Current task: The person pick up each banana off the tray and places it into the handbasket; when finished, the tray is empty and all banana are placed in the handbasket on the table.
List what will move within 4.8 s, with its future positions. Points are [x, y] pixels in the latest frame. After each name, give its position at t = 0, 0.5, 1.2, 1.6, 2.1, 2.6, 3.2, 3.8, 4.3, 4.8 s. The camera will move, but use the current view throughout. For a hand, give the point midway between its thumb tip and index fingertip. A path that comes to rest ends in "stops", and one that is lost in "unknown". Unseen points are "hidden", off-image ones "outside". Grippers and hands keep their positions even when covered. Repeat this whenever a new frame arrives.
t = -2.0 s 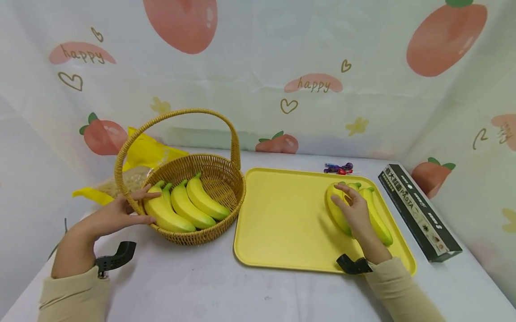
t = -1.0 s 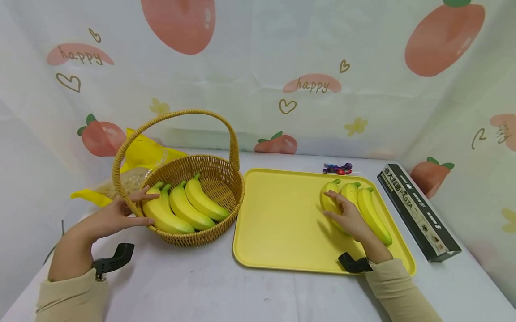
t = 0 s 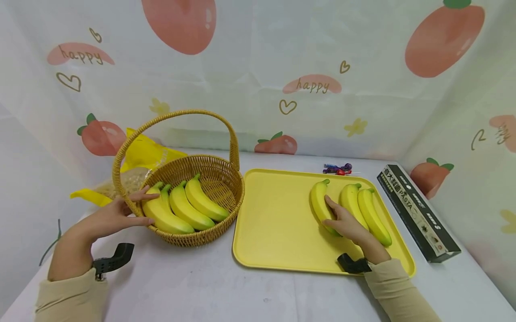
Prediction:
yellow banana: [320, 207] [319, 206] [314, 204] [302, 197] [284, 192] [259, 191] [220, 191] [189, 196] [179, 205] [180, 205]
right hand: [322, 208] [320, 207] [317, 203] [304, 201] [287, 198] [263, 199] [226, 196] [187, 198] [176, 202] [176, 202]

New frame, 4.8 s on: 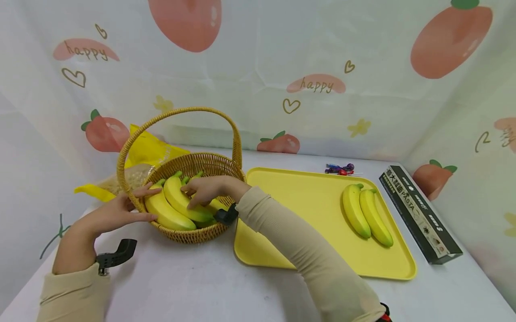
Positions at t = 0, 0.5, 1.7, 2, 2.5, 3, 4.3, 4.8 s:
yellow banana: [354, 212] [354, 212] [354, 212] [354, 212] [354, 212] [354, 212] [346, 208] [341, 206]
right hand: [179, 199] [187, 198] [277, 190] [297, 194] [321, 196] [344, 196] [344, 206] [339, 208]

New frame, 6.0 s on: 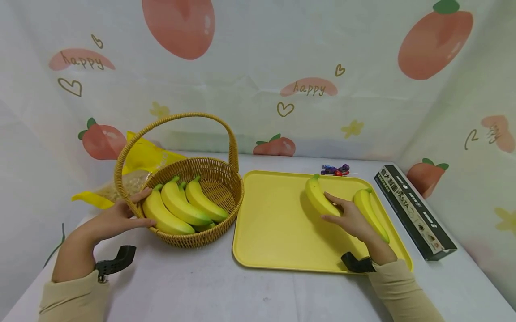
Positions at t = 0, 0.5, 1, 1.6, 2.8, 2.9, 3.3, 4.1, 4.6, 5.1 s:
yellow banana: [320, 200] [315, 192] [298, 191] [266, 194] [200, 188] [199, 188] [196, 197] stops
right hand: [322, 204] [317, 196] [301, 196] [269, 200] [199, 189] [197, 189] [195, 194] [202, 189] [222, 193] [245, 201]

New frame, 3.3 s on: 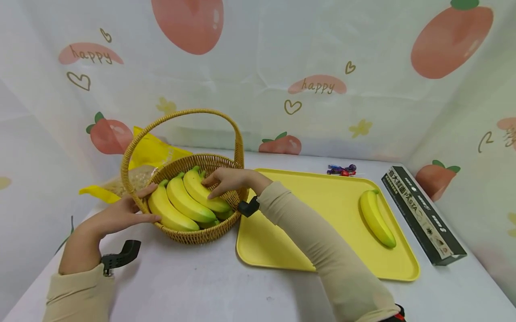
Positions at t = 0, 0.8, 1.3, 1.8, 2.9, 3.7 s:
right hand: [200, 191] [207, 186] [227, 190] [250, 200] [309, 219] [346, 216]

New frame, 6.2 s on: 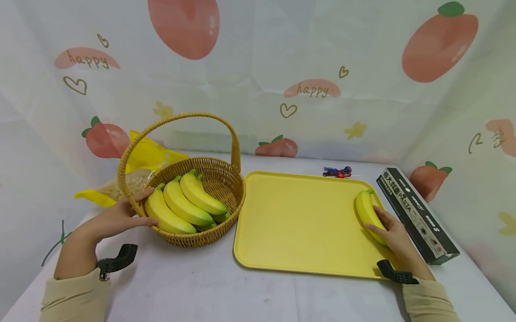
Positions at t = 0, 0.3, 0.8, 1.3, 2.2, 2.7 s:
yellow banana: hidden [368, 217] [364, 216] [352, 209] [307, 193] [275, 193]

